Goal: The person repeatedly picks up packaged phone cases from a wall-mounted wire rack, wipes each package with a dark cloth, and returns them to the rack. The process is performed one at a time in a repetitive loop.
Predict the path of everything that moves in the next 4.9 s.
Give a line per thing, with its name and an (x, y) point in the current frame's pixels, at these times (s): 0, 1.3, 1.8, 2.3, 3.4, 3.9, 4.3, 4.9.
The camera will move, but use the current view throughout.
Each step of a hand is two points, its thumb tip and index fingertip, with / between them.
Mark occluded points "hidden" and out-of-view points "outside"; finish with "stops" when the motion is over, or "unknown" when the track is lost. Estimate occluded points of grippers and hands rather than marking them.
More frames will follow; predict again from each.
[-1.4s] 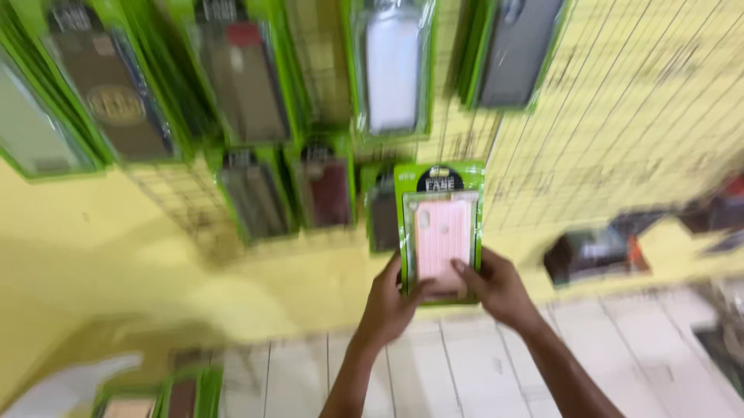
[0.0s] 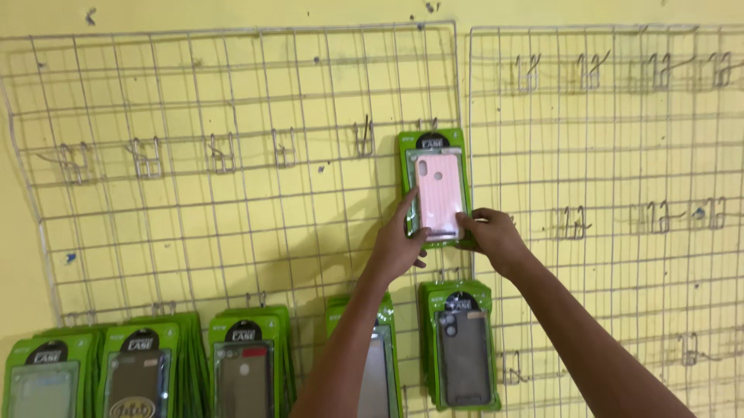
left hand: (429, 231)/(414, 188) outside outside outside outside outside outside outside
right hand: (459, 217)/(461, 222) outside outside outside outside outside outside outside

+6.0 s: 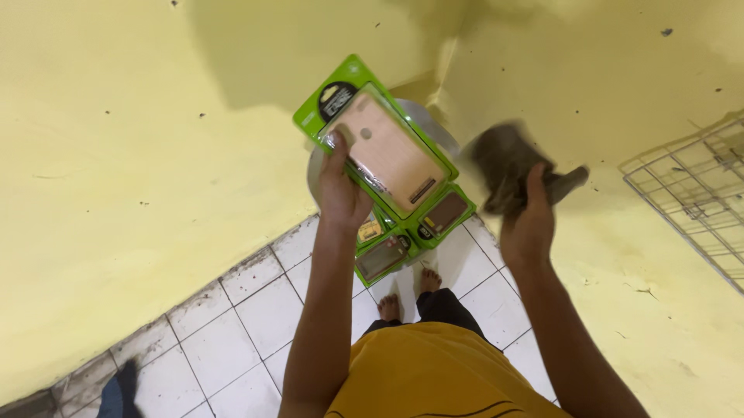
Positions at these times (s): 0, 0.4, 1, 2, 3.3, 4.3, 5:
peach phone case in green packaging: (377, 139) (391, 133) (300, 165) (434, 232) hidden hidden hidden
dark wiping cloth: (515, 166) (378, 125) (385, 217) (359, 201) stops
left hand: (335, 130)/(358, 114) (353, 132)/(372, 107) (265, 167)/(282, 150) (399, 207)/(414, 205) unknown
right hand: (539, 172)/(527, 161) (365, 176)/(352, 115) (399, 239)/(384, 203) (471, 230)/(456, 226) unknown

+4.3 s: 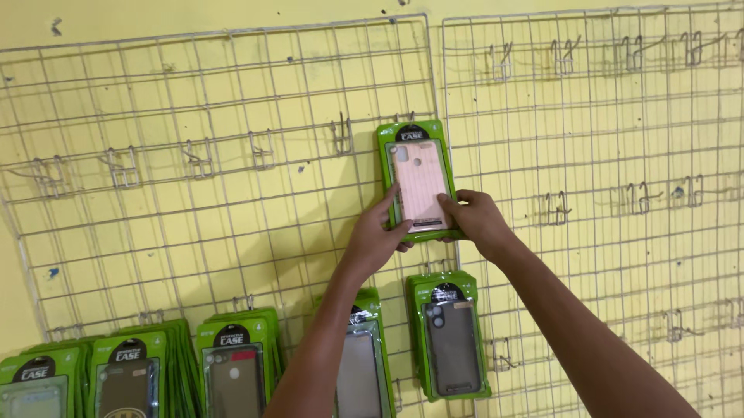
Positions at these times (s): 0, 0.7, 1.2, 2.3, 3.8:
peach phone case in green packaging: (418, 182) (452, 192) hidden hidden hidden
left hand: (411, 222)/(395, 182) (369, 359)/(373, 330) outside outside outside
right hand: (442, 195)/(443, 205) (451, 346)/(445, 346) outside outside outside

